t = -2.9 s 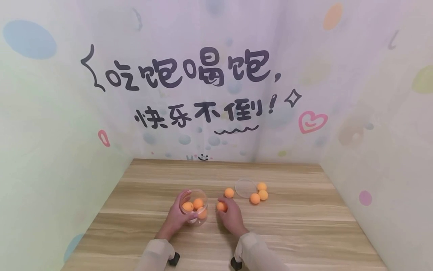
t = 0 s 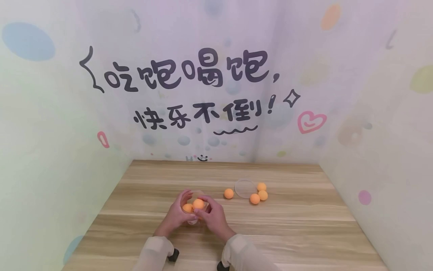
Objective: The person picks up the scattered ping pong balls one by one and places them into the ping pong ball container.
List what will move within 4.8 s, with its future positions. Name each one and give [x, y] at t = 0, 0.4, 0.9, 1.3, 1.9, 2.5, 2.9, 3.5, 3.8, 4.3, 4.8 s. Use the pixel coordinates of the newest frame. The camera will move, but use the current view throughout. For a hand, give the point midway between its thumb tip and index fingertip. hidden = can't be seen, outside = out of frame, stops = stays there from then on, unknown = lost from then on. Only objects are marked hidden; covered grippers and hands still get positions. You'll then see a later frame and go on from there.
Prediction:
right hand: [196, 203] [196, 204] [200, 204] [205, 201] [214, 198] [216, 200] [218, 200] [218, 201] [218, 202] stops

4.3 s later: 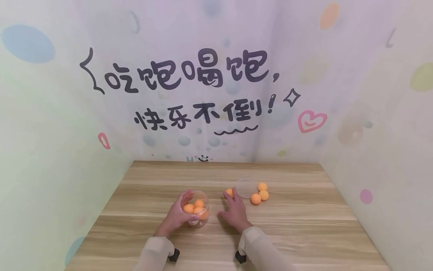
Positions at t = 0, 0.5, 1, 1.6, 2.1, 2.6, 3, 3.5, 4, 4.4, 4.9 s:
orange ping pong ball: [229, 193] [228, 195] [226, 198] [226, 197] [225, 203] [224, 204] [224, 205] [219, 204] [215, 203] [213, 200] [209, 199]
right hand: [220, 203] [221, 204] [222, 203] [221, 204] [223, 205] [222, 205] [220, 204] [217, 203] [212, 201] [210, 198] [206, 196]

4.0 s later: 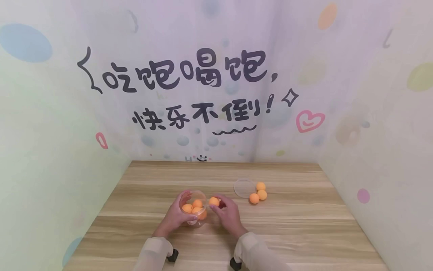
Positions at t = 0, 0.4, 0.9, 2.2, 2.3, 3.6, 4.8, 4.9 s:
orange ping pong ball: [214, 202] [212, 200] [207, 199] [201, 201] stops
right hand: [210, 200] [208, 198] [204, 196] [198, 199] [198, 199] [207, 203] [217, 205] [217, 205]

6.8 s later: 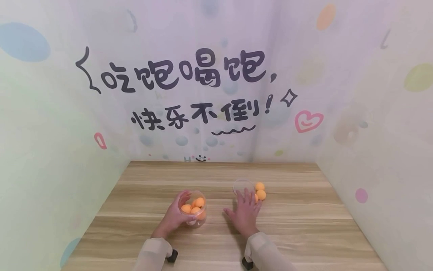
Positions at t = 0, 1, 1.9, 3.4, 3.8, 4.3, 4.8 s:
orange ping pong ball: [254, 198] hidden hidden [234, 203] [227, 200] [221, 201] [212, 201]
right hand: [230, 199] [237, 200] [237, 203] [231, 202] [224, 200] [218, 200] [210, 199]

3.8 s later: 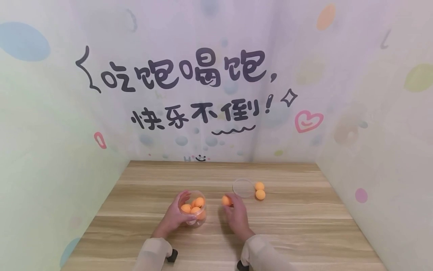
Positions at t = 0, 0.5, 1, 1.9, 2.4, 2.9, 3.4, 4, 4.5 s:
orange ping pong ball: [227, 200] [221, 201] [212, 200] [200, 200] [199, 202] [191, 202] stops
right hand: [224, 200] [218, 200] [210, 199] [199, 198] [198, 199] [196, 203] [196, 204] [205, 207] [213, 206]

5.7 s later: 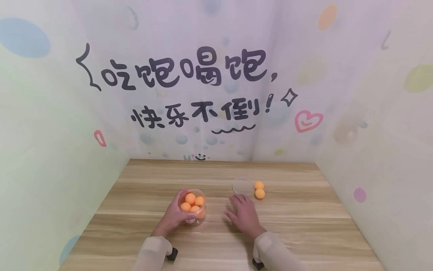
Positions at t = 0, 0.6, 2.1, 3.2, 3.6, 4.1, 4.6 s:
orange ping pong ball: [260, 193] [260, 193] [259, 193] [257, 194] [254, 195] [250, 196] [239, 202]
right hand: [227, 204] [236, 200] [247, 197] [246, 200] [245, 201] [243, 201] [238, 203]

